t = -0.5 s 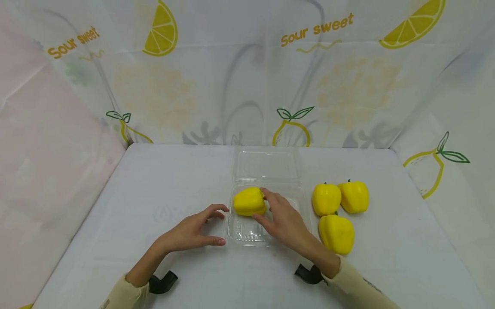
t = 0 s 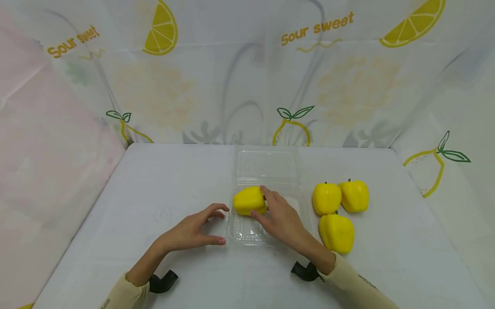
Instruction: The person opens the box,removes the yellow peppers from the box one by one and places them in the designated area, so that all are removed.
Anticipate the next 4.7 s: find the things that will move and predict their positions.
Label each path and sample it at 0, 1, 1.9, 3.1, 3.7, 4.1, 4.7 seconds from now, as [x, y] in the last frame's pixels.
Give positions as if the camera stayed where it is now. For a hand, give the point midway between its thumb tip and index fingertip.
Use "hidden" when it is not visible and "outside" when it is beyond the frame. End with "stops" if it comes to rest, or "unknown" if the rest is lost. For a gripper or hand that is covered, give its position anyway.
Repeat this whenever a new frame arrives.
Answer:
yellow bell pepper: [250, 201] [249, 201] [253, 201] [263, 200] [270, 200] [276, 200] [287, 200]
right hand: [251, 201] [248, 201] [253, 200] [263, 200] [270, 200] [276, 200] [287, 200]

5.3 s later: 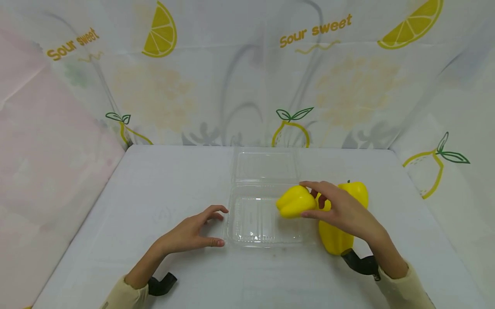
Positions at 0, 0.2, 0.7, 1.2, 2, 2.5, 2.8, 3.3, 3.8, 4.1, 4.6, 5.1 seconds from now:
yellow bell pepper: [296, 202] [299, 201] [311, 201] [321, 202] [339, 204] [351, 206] [357, 208] [366, 214] [376, 220] [379, 224] [379, 235] [373, 238]
right hand: [297, 202] [301, 202] [313, 201] [323, 201] [341, 204] [355, 206] [363, 208] [372, 211] [380, 216] [383, 219] [379, 229] [371, 233]

